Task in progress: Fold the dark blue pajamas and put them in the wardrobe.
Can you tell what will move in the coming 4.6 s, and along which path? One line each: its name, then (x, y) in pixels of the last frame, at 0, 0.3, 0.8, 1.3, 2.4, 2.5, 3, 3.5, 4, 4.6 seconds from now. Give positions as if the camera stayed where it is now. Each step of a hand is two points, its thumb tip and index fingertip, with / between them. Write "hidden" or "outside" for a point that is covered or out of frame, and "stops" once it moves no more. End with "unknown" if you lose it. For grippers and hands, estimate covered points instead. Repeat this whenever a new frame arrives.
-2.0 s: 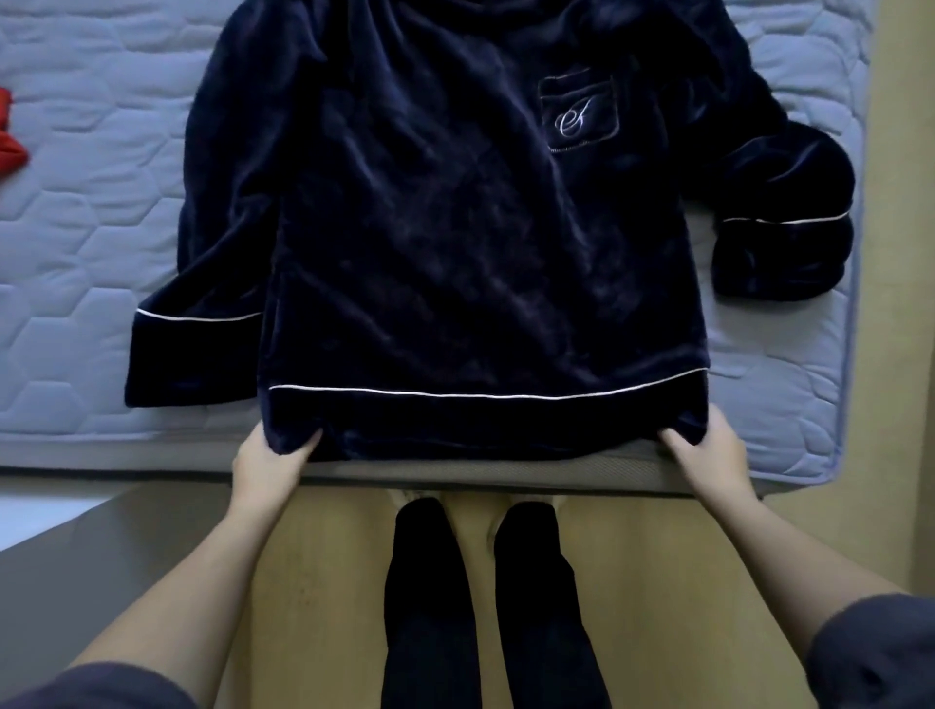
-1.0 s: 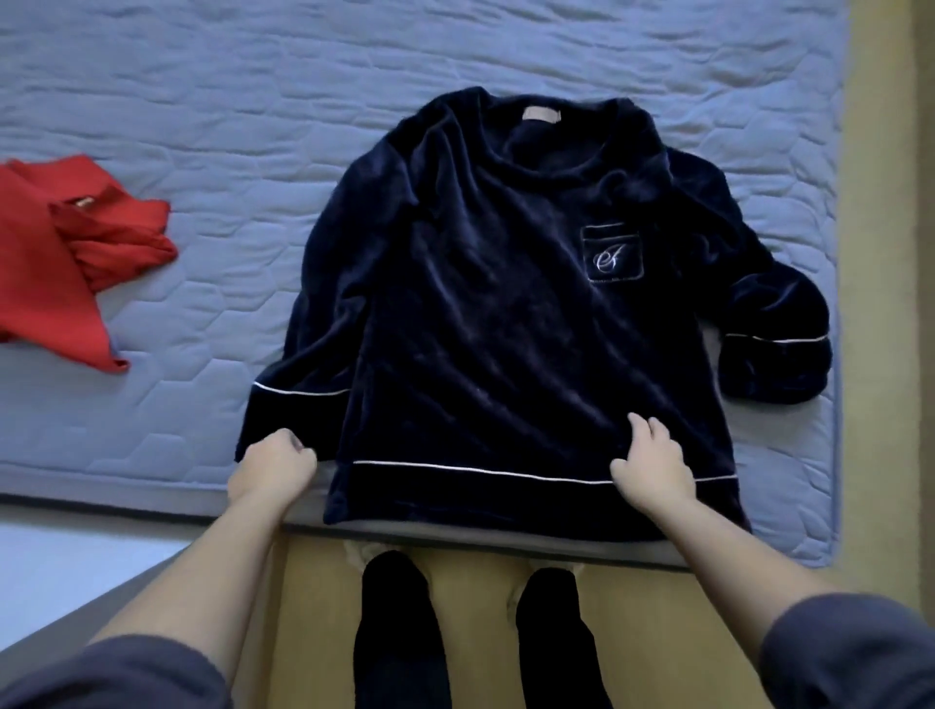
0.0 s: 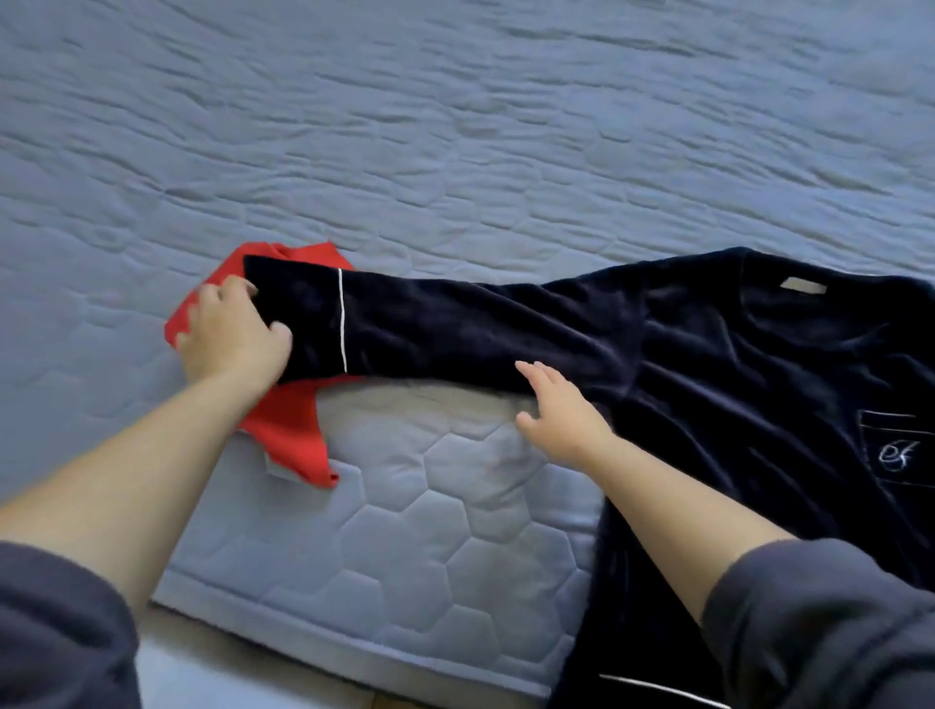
dark blue velvet pajama top: (789, 490) (776, 473) (784, 512) (784, 512) (784, 512) (784, 512) (802, 528) outside outside (918, 406)
left hand: (272, 325)/(243, 292) (310, 331)/(252, 323) (368, 371)/(344, 304) (644, 557)/(606, 545) (662, 682)/(619, 606) (732, 672)/(697, 592) outside outside outside outside/(890, 314)
right hand: (522, 413)/(520, 358) (546, 418)/(550, 373) (583, 395)/(593, 359) (791, 515)/(792, 473) (927, 615)/(907, 554) outside outside outside outside outside

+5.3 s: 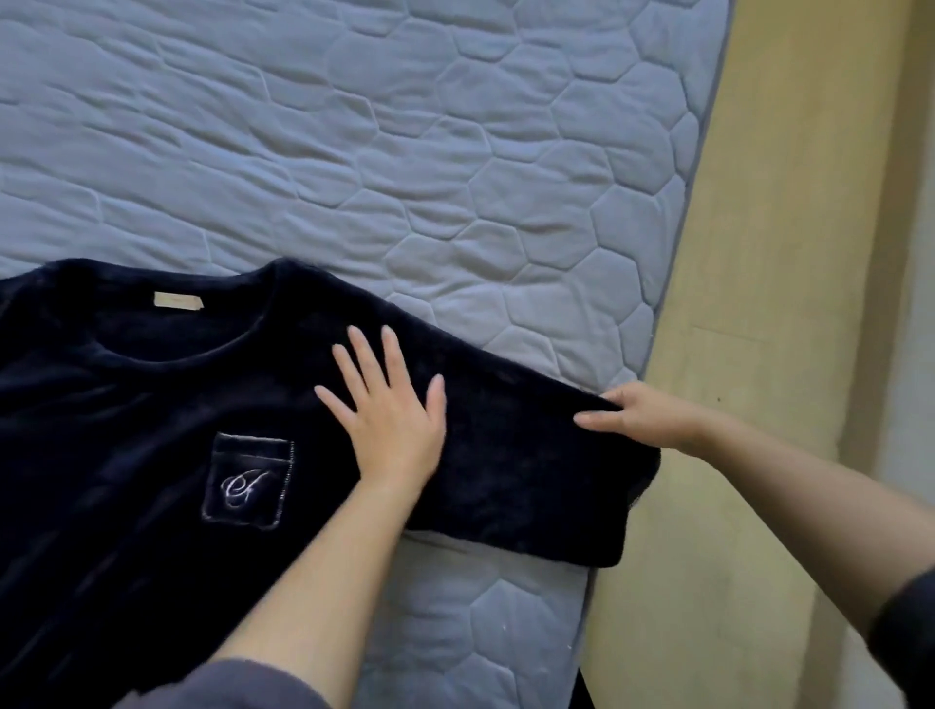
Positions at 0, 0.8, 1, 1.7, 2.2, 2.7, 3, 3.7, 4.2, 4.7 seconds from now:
dark blue velvet pajama top: (131, 534) (261, 535) (275, 534) (224, 496) (18, 591) (184, 566) (193, 551) (193, 551) (175, 567) (112, 610)
left hand: (435, 379)/(383, 332) (604, 435)/(593, 374) (660, 449)/(647, 408) (747, 438)/(747, 441) (200, 599)/(256, 565) outside (83, 706)/(32, 630) (254, 557)/(230, 477) (320, 533)/(319, 467) (65, 634)/(42, 575)
right hand: (569, 422)/(581, 435) (792, 523)/(788, 524) (819, 502)/(803, 506) (920, 512)/(869, 503) (357, 629)/(264, 642) outside/(171, 671) (277, 582)/(323, 525) (314, 461)/(355, 371) (356, 341)/(391, 316) (217, 525)/(217, 463)

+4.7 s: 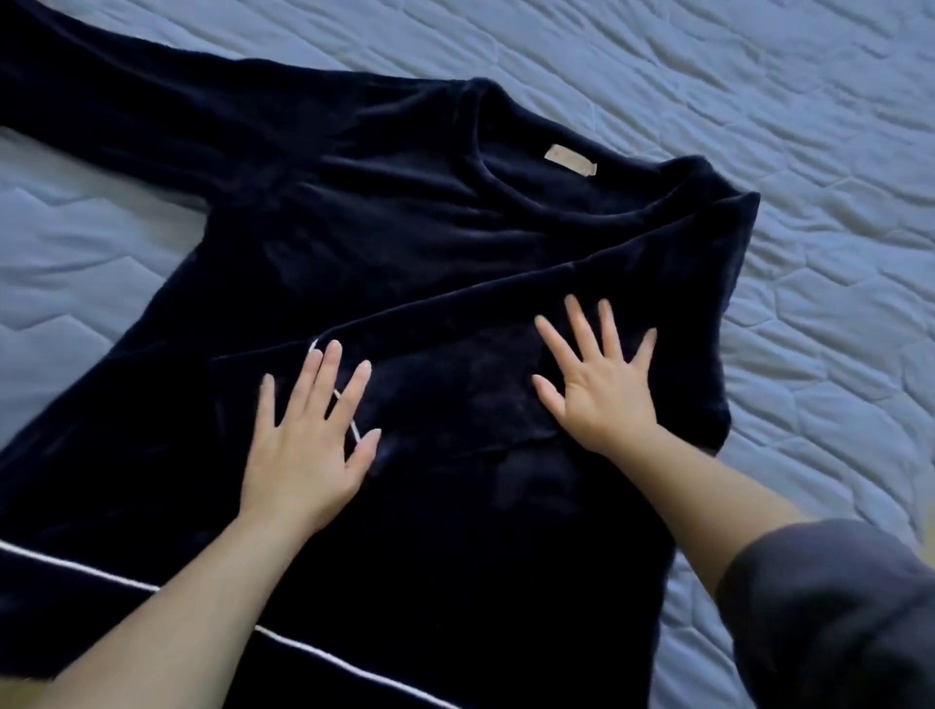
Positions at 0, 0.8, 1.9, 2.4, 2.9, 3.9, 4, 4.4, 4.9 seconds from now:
dark blue velvet pajama top: (438, 424) (438, 424) (206, 189) (120, 287) (420, 410) (411, 407) (401, 404) (420, 390) (389, 364)
left hand: (373, 430)/(354, 365) outside outside outside (245, 463)/(281, 466) (261, 253)/(280, 260) (272, 241)/(288, 247) (278, 250)/(293, 241) (230, 219)/(283, 223)
right hand: (534, 377)/(543, 318) (183, 349)/(239, 256) outside/(7, 18) outside (556, 586)/(538, 573) (545, 456)/(606, 412) (484, 381)/(529, 331) (383, 196)/(431, 176) (354, 98)/(359, 101)

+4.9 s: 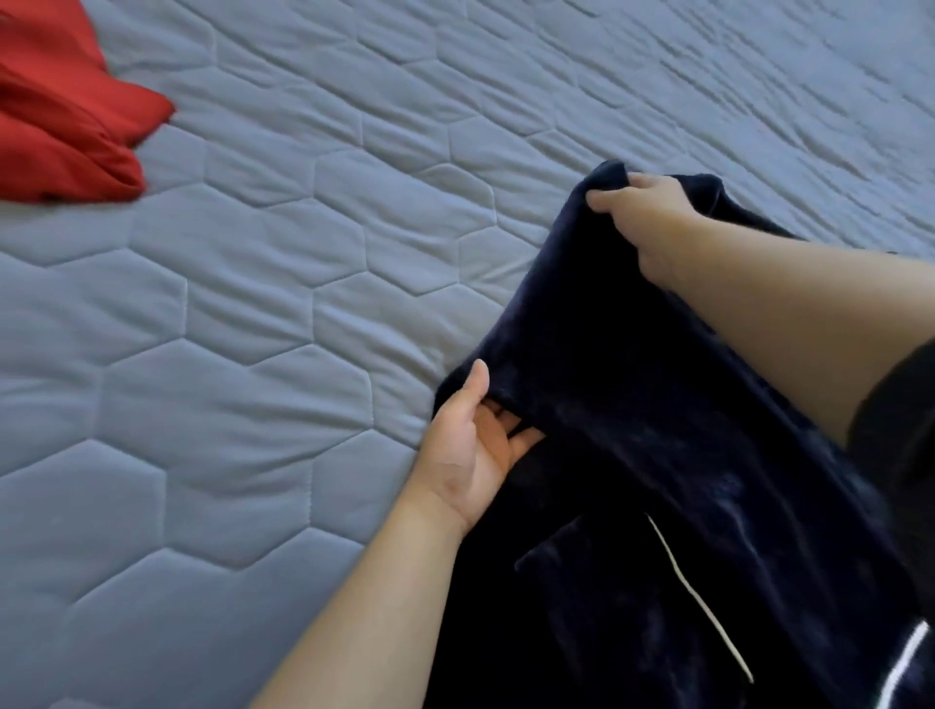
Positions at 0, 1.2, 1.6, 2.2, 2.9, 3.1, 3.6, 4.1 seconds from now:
dark blue velvet pajama top: (716, 526) (697, 543) (697, 543) (707, 525) (669, 534) (669, 534) (669, 534) (702, 550)
left hand: (486, 360)/(526, 352) (682, 366)/(671, 295) (642, 364)/(617, 291) (776, 390)/(750, 336) (765, 387)/(742, 335) (758, 385)/(747, 332) (564, 449)/(549, 375) outside
right hand: (583, 198)/(580, 199) (834, 393)/(862, 352) (906, 434)/(933, 429) outside/(898, 324) (862, 396)/(876, 343) (856, 429)/(877, 387) (806, 642)/(807, 570) outside

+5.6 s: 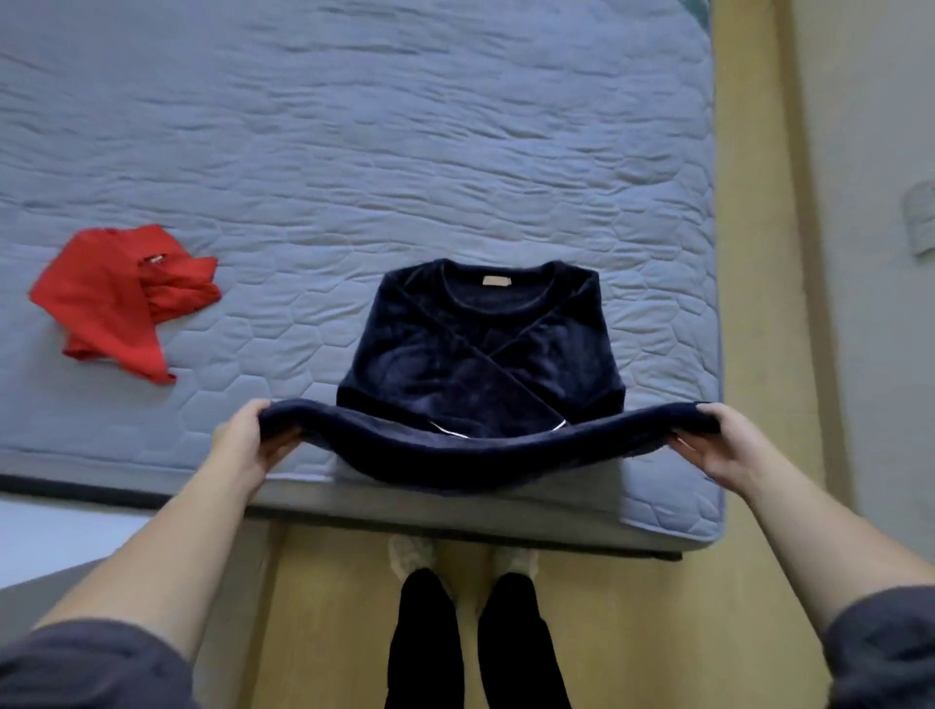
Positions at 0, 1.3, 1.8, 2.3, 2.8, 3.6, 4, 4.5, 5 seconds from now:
dark blue velvet pajama top: (485, 402) (480, 333) (480, 333) (480, 333) (480, 333) (452, 388) (450, 388) (442, 393) (429, 261)
left hand: (271, 407)/(285, 405) (415, 316)/(399, 290) (414, 285)/(399, 261) (453, 367)/(455, 336) (385, 384)/(370, 359) (400, 418)/(400, 425) (399, 409)/(400, 420) (384, 401)/(394, 404) (326, 217)/(360, 230)
right hand: (695, 415)/(684, 407) (538, 325)/(551, 303) (562, 289)/(580, 270) (485, 365)/(492, 338) (573, 367)/(590, 340) (534, 516)/(532, 510) (583, 394)/(606, 385) (454, 347)/(468, 356) (495, 194)/(491, 196)

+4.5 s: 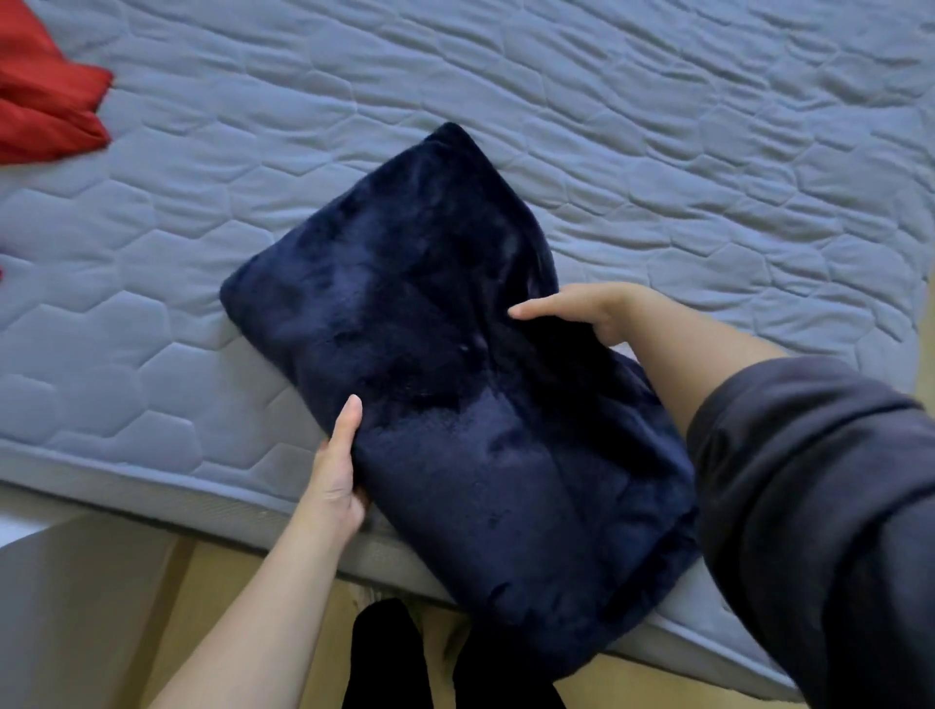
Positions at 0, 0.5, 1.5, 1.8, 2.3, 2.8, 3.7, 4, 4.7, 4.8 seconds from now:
dark blue velvet pajama top: (467, 395) (561, 78) (536, 385) (569, 334) (548, 346) (548, 346) (544, 389) hidden hidden hidden
left hand: (363, 398)/(382, 396) outside (430, 391)/(433, 347) (441, 211)/(460, 193) (464, 224)/(445, 154) (486, 325)/(495, 270) (394, 311)/(389, 334) unknown
right hand: (505, 320)/(520, 335) outside (631, 421)/(632, 399) (703, 338)/(710, 324) (655, 330)/(728, 267) (546, 345)/(559, 309) (703, 420)/(678, 421) unknown

